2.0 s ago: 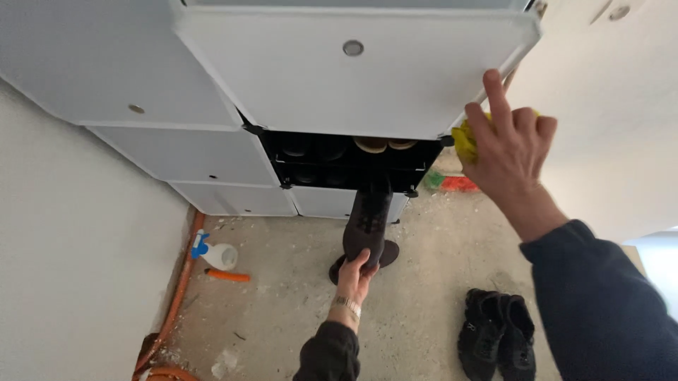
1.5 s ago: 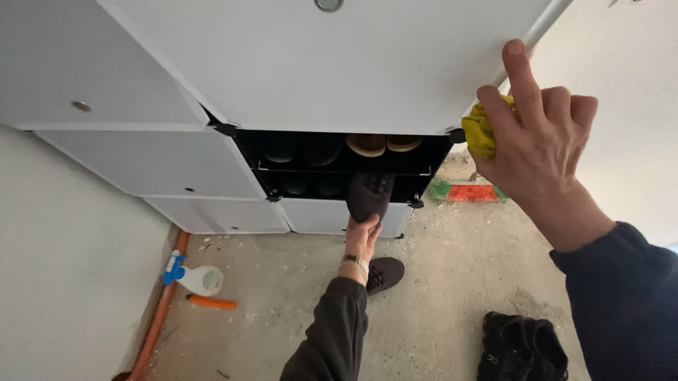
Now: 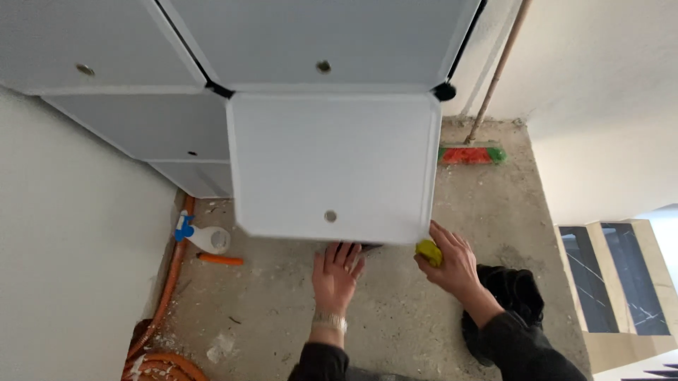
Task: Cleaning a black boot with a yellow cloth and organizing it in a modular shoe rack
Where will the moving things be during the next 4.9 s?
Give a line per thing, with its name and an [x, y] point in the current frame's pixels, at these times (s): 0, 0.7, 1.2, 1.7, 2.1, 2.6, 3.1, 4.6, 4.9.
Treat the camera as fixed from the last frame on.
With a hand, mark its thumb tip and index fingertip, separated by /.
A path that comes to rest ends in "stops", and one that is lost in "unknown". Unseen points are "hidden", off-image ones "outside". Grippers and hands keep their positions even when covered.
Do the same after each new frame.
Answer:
dark lace-up boot: [367, 248] [364, 238] [372, 241] [406, 201] [539, 127] hidden hidden hidden hidden
yellow cloth: [428, 252] [412, 230] [418, 257] [477, 239] [660, 222] hidden hidden hidden hidden
left hand: [319, 249]/[333, 256] [340, 248]/[322, 252] [333, 252]/[328, 261] [353, 222]/[350, 218] [427, 161]/[412, 141] outside/[574, 65] unknown
right hand: [418, 257]/[425, 224] [397, 231]/[408, 197] [404, 244]/[414, 223] [468, 221]/[481, 205] [631, 190]/[660, 140] unknown

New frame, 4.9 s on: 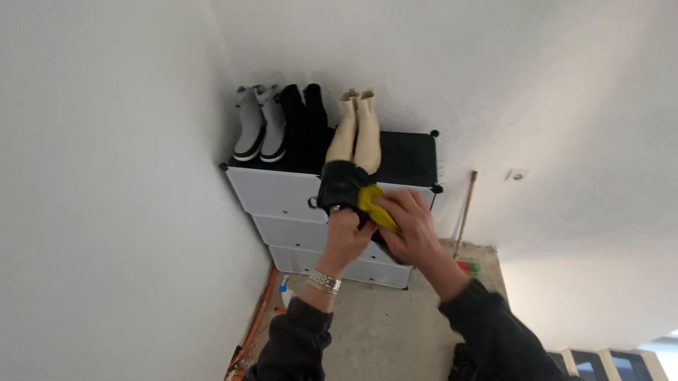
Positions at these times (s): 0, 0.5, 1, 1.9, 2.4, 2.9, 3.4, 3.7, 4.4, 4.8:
dark lace-up boot: [347, 190] [341, 176] [345, 191] [351, 201] [342, 205] [346, 207] [355, 205] [363, 202] [381, 178] [381, 173]
yellow cloth: [376, 207] [337, 205] [370, 205] [400, 166] [380, 174] [371, 183] [388, 180] [424, 188] [435, 172] [413, 168]
left hand: [371, 218]/[354, 234] [362, 226]/[345, 238] [359, 206]/[362, 222] [335, 203]/[349, 191] [333, 210]/[345, 197] [318, 212]/[339, 199] [319, 214]/[342, 200] [311, 217]/[336, 203] [400, 233]/[375, 211] [380, 200]/[362, 227]
right hand: [377, 219]/[369, 200] [344, 217]/[335, 199] [364, 210]/[363, 198] [404, 185]/[404, 164] [390, 191]/[384, 171] [382, 199]/[374, 181] [396, 197]/[391, 175] [420, 186]/[429, 180] [424, 161]/[443, 159] [401, 170]/[418, 158]

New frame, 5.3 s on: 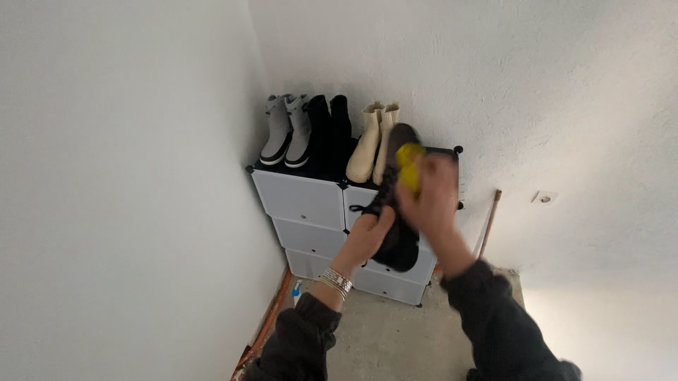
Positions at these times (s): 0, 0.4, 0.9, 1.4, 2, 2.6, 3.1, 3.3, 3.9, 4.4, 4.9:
dark lace-up boot: [394, 201] [397, 206] [395, 214] [383, 180] [362, 172] [368, 177] [367, 186] [372, 189] [377, 193] [387, 191] [365, 187]
yellow cloth: [410, 168] [416, 144] [401, 184] [388, 223] [391, 213] [384, 225] [398, 219] [402, 215] [419, 207] [400, 234] [426, 224]
left hand: [390, 204]/[372, 235] [397, 226]/[373, 248] [378, 207]/[369, 240] [374, 195]/[382, 201] [363, 193]/[378, 185] [365, 174]/[371, 177] [362, 176]/[363, 179] [381, 186]/[372, 186] [376, 187]/[371, 188] [380, 184]/[375, 186] [391, 217]/[386, 206]
right hand: [401, 183]/[412, 165] [417, 162]/[418, 139] [408, 195]/[402, 181] [395, 238]/[385, 211] [392, 227]/[393, 205] [388, 235]/[383, 213] [400, 226]/[397, 209] [403, 219]/[403, 204] [413, 211]/[422, 191] [403, 241]/[399, 225] [422, 216]/[418, 211]

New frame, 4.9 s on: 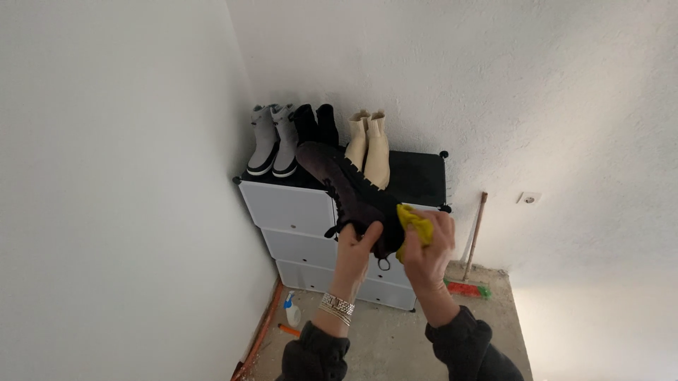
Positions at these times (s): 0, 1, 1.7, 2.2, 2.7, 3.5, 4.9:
dark lace-up boot: [353, 194] [386, 211] [366, 222] [376, 242] [347, 292] [355, 322] [362, 355]
yellow cloth: [414, 229] [409, 151] [415, 248] [397, 294] [397, 320] hidden [411, 317]
white plastic shoe rack door: [386, 270] [386, 270] [386, 270] [386, 270] [386, 270] [386, 270] [385, 287]
left hand: [380, 223]/[374, 212] [389, 254]/[390, 242] [349, 243]/[346, 224] [373, 276]/[357, 270] [374, 304]/[359, 302] [360, 334]/[349, 334] [357, 361]/[349, 359]
right hand: [410, 221]/[406, 216] [407, 158]/[408, 148] [410, 226]/[418, 229] [409, 274]/[412, 280] [391, 305]/[394, 308] [388, 294]/[388, 282] [391, 329]/[385, 314]

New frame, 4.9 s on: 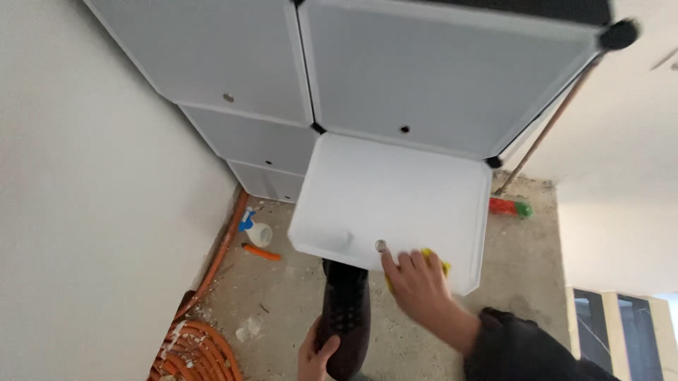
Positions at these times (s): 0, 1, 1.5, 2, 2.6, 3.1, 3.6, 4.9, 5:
dark lace-up boot: [345, 312] [411, 242] [424, 215] [429, 209] [430, 208] [430, 201] [423, 196] [433, 195] [434, 194]
yellow cloth: [434, 264] [498, 175] [496, 177] [489, 181] [483, 175] [470, 182] [466, 184] [476, 185] [476, 185]
white plastic shoe rack door: [392, 210] [425, 96] [420, 101] [413, 109] [405, 111] [404, 106] [402, 109] stops
left hand: [335, 326]/[325, 314] [402, 256]/[391, 257] [416, 219]/[403, 214] [417, 210]/[415, 212] [421, 215]/[418, 204] [433, 220]/[414, 189] [425, 219]/[417, 200] [444, 214]/[420, 193] [446, 211]/[421, 196]
right hand: [396, 278]/[389, 255] [504, 175]/[508, 144] [500, 175]/[504, 148] [493, 180]/[495, 155] [493, 168]/[494, 142] [476, 176]/[471, 151] [476, 173]/[470, 153] [487, 173]/[477, 152] [487, 173]/[478, 153]

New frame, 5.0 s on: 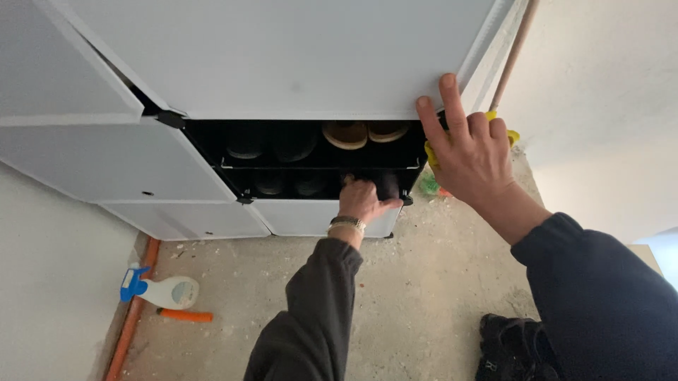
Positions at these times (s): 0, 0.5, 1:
yellow cloth: [433, 152] [446, 156] [449, 185]
white plastic shoe rack door: [291, 55] [292, 50] [305, 97]
left hand: [406, 204]/[372, 192] [397, 192]/[370, 188] [393, 197]/[375, 200]
right hand: [446, 131]/[424, 97] [446, 138]/[440, 103] [457, 170]/[443, 134]

